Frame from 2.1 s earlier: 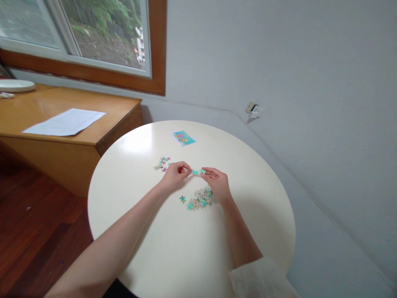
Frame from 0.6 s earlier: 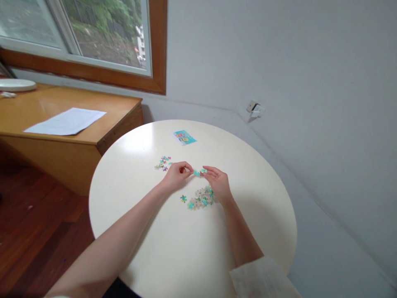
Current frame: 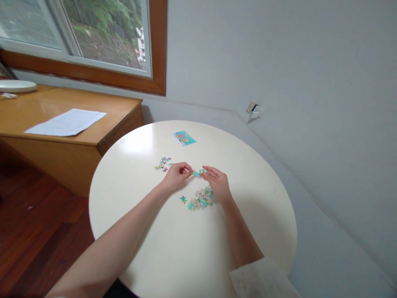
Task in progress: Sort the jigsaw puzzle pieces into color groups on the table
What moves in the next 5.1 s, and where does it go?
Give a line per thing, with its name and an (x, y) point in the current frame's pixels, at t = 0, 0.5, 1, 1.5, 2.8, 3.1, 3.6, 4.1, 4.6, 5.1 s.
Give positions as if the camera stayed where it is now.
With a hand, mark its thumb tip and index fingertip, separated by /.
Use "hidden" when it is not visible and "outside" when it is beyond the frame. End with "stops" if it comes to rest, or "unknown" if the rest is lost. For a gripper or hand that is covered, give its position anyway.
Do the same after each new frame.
light teal puzzle piece: (196, 174) (196, 175) (196, 174) (197, 175) (228, 176) stops
teal puzzle piece with dark markings: (202, 171) (202, 172) (200, 172) (200, 173) (230, 175) stops
left hand: (193, 173)/(192, 174) (193, 173)/(192, 174) (192, 174)/(192, 175) (193, 175)/(193, 175) (194, 175)/(192, 176) (195, 175)/(192, 176) (195, 175)/(192, 176) (194, 175)/(192, 176) (190, 169)/(188, 171) (186, 165)/(185, 167)
right hand: (202, 173)/(201, 167) (201, 174)/(201, 168) (201, 175)/(199, 169) (200, 175)/(198, 168) (230, 177)/(227, 170) (231, 176)/(228, 171) (232, 177)/(230, 172) (231, 178)/(229, 173) (206, 176)/(204, 176) (181, 202)/(182, 196)

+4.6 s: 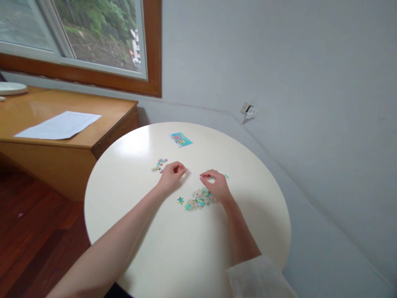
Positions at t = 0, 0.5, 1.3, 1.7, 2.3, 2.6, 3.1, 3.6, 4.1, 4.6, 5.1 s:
green multicolored puzzle piece: (181, 200) (181, 200) (180, 199) (180, 193) (192, 176) (192, 176) (190, 177) (181, 175) (176, 171) (174, 168) (173, 167)
pink and teal puzzle piece: hidden hidden hidden hidden hidden hidden hidden hidden hidden (194, 197) (191, 186)
left hand: (186, 170)/(185, 172) (183, 166)/(182, 168) (182, 166)/(181, 168) (184, 168)/(183, 170) (188, 173)/(188, 177) (187, 171)/(187, 173) (188, 176)/(190, 177) (179, 173)/(181, 174) (172, 171)/(175, 174) (170, 168)/(173, 172) (184, 169)/(182, 175)
right hand: (203, 177)/(201, 177) (179, 203)/(179, 197) (179, 204)/(179, 199) (180, 195)/(178, 193) (192, 176)/(193, 175) (193, 175)/(194, 174) (193, 177)/(193, 174) (197, 176)/(194, 174) (193, 186)/(193, 185) (192, 198)/(194, 194) (190, 187)/(193, 188)

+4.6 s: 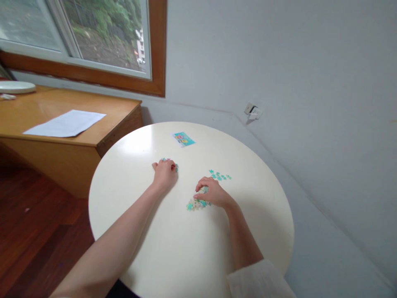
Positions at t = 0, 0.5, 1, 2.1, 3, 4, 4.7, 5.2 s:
pink and teal puzzle piece: (196, 196) (193, 185) (193, 179) (193, 176) (192, 176) (193, 176) (190, 177) (187, 177)
left hand: (173, 167)/(175, 171) (186, 168)/(184, 174) (196, 176)/(194, 180) (194, 173)/(191, 174) (193, 173)/(191, 174) (194, 174)/(192, 175) (188, 174)/(190, 176) (185, 176)/(189, 178)
right hand: (194, 197)/(195, 193) (192, 186)/(195, 187) (195, 179)/(194, 180) (197, 177)/(195, 177) (196, 177)/(195, 178) stops

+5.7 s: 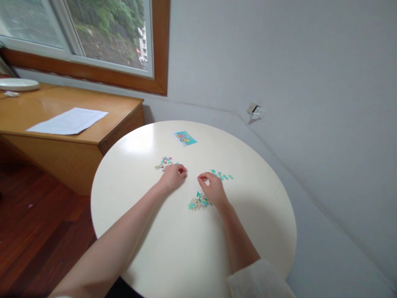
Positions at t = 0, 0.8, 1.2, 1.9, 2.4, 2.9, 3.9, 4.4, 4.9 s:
pink and teal puzzle piece: (185, 175) (178, 172) stops
left hand: (184, 173)/(186, 174) (174, 171)/(179, 171) (175, 170)/(179, 171) (187, 168)/(188, 172) (199, 172)/(198, 179) (199, 173)/(199, 180) (199, 174)/(199, 179) (198, 182)/(202, 180) (202, 196)/(204, 192)
right hand: (200, 178)/(197, 180) (201, 179)/(198, 180) (200, 178)/(198, 180) (202, 174)/(199, 176) (203, 170)/(202, 177) (201, 172)/(199, 176) (200, 171)/(199, 175) (205, 169)/(205, 174) (206, 169)/(205, 174)

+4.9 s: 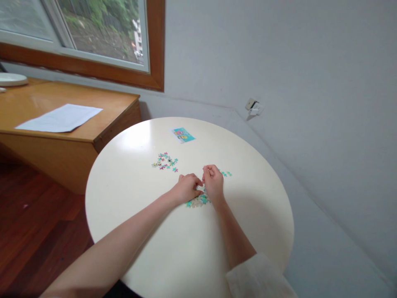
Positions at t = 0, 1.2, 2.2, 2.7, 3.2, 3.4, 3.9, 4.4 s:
pale green puzzle piece: (200, 188) (197, 172) stops
left hand: (201, 193)/(203, 189) (195, 174)/(194, 175) (192, 171)/(195, 173) (191, 171)/(194, 172) (190, 171)/(193, 172) stops
right hand: (205, 166)/(204, 171) (199, 169)/(198, 171) (199, 169)/(196, 171) (199, 170)/(196, 168) stops

